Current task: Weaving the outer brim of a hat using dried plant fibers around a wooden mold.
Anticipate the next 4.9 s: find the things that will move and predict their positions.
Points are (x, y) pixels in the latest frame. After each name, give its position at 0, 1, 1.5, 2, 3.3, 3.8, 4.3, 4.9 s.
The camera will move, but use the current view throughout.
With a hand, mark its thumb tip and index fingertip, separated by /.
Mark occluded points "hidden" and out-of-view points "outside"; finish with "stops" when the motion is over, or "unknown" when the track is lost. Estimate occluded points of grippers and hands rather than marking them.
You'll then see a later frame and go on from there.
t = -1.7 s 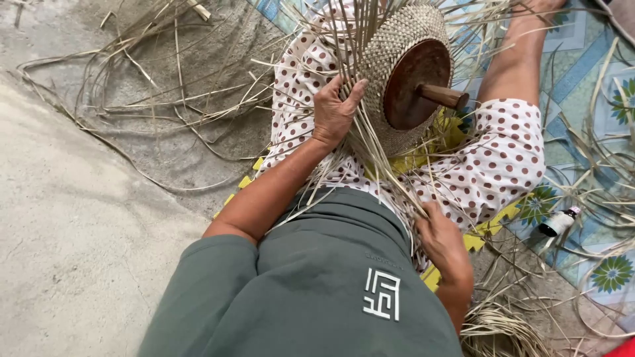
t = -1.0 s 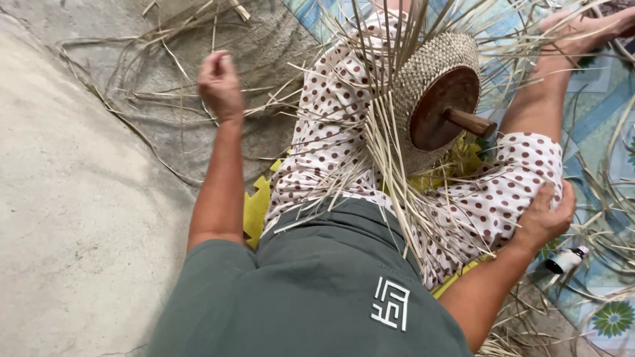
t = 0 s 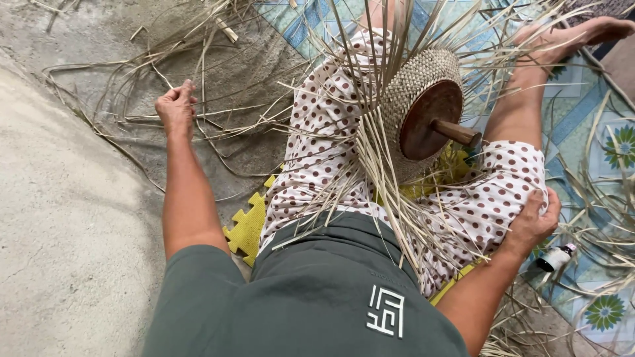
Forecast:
long dried fiber strand: (197, 67) (291, 67) (294, 103) (303, 102) hidden (493, 182) (496, 150) (435, 134)
left hand: (189, 83)/(191, 89) (263, 137)/(275, 134) (336, 160)/(345, 160) (366, 167)/(375, 173) (282, 96)/(286, 98) (387, 164)/(394, 167) (251, 89)/(256, 89) (419, 138)/(423, 111)
right hand: (539, 192)/(542, 187) (386, 204)/(373, 174) (371, 162)/(382, 126) (384, 172)/(375, 160) unknown

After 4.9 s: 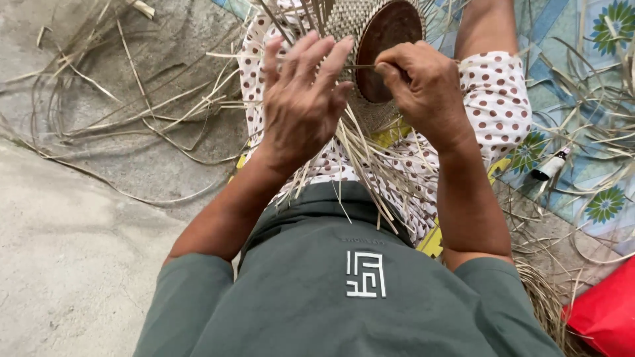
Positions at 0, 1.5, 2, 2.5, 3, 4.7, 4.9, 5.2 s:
long dried fiber strand: (367, 66) (410, 24) (408, 20) (415, 15) (418, 16) hidden hidden hidden
left hand: (347, 76)/(342, 44) (281, 92)/(278, 95) (294, 71)/(293, 72) (294, 71)/(299, 70) (296, 66)/(300, 65) (310, 57)/(313, 55) (309, 55)/(309, 48) (307, 51)/(310, 46)
right hand: (381, 65)/(380, 69) (317, 53)/(324, 57) (313, 49)/(320, 51) (326, 49)/(329, 50) (320, 49)/(325, 51) (294, 42)/(307, 42) (304, 41)/(309, 35) (318, 66)/(313, 61)

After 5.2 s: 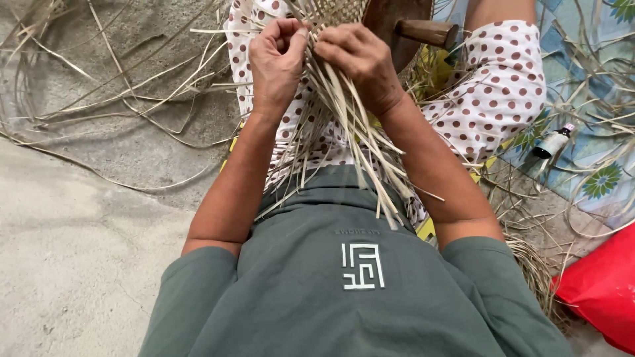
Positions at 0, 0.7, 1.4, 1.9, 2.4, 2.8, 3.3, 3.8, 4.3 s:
long dried fiber strand: hidden hidden hidden (380, 106) (393, 75) (404, 47) (381, 110) stops
right hand: (318, 50)/(312, 45) (314, 34)/(324, 41) (337, 88)/(337, 83) (446, 54)/(440, 52) (334, 58)/(337, 47) (332, 50)/(333, 47) (334, 109)/(331, 95) (365, 168)/(365, 158) (433, 197)/(429, 189)

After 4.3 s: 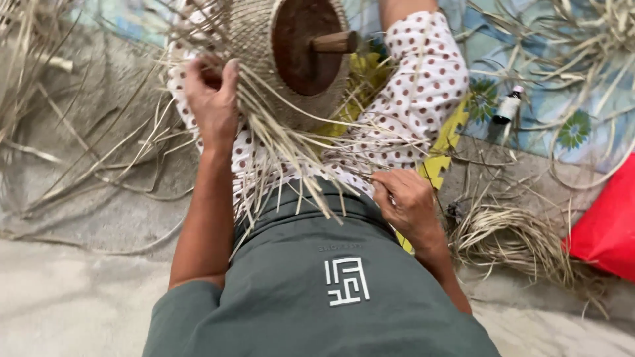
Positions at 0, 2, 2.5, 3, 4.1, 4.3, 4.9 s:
woven hat on wooden mold: (294, 48) (309, 60) (331, 66) (311, 53) (322, 46) (319, 44) (304, 30)
left hand: (232, 67)/(222, 69) (142, 85)/(159, 72) (246, 72)/(236, 108) (238, 67)/(234, 67) (251, 71)/(248, 66) (244, 68)/(240, 74) (251, 56)/(248, 53)
right hand: (379, 184)/(373, 178) outside (377, 212)/(369, 202) outside outside outside (338, 18)/outside

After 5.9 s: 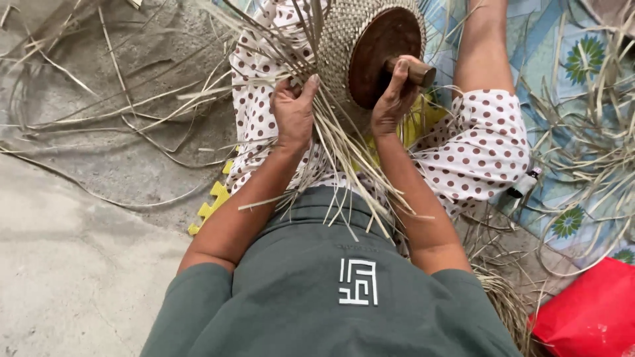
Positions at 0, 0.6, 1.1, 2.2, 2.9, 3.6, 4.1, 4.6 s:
woven hat on wooden mold: (372, 58) (361, 40) (375, 59) (377, 65) (378, 65) (386, 65) stops
left hand: (314, 79)/(305, 75) (311, 79)/(306, 62) (315, 75)/(308, 65) (299, 95)/(304, 93) (294, 93)/(304, 90) (311, 92)/(314, 86) (308, 98)/(308, 86) (312, 85)/(313, 86)
right hand: (403, 69)/(398, 67) (311, 78)/(306, 58) (308, 91)/(304, 95) (327, 97)/(318, 80) (299, 83)/(303, 82) (307, 85)/(308, 86) (306, 92)/(312, 87) (314, 93)/(313, 90)

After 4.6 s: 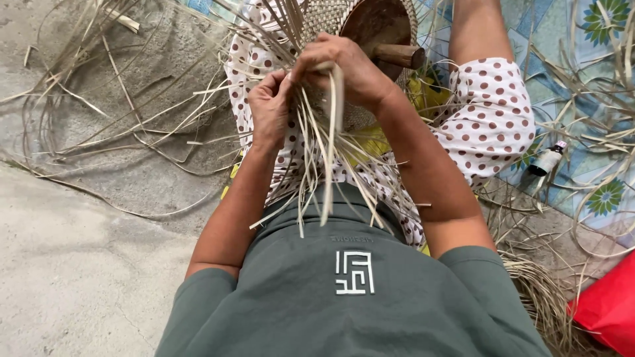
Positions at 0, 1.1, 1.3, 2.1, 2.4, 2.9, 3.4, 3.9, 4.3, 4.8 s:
right hand: (296, 84)/(294, 81) (304, 55)/(300, 53) (287, 55)/(290, 54) (290, 52)/(292, 49) (283, 55)/(289, 55) (307, 69)/(305, 70) (276, 39)/(277, 41) (298, 61)/(297, 56) (301, 64)/(301, 63) (297, 66)/(292, 63)

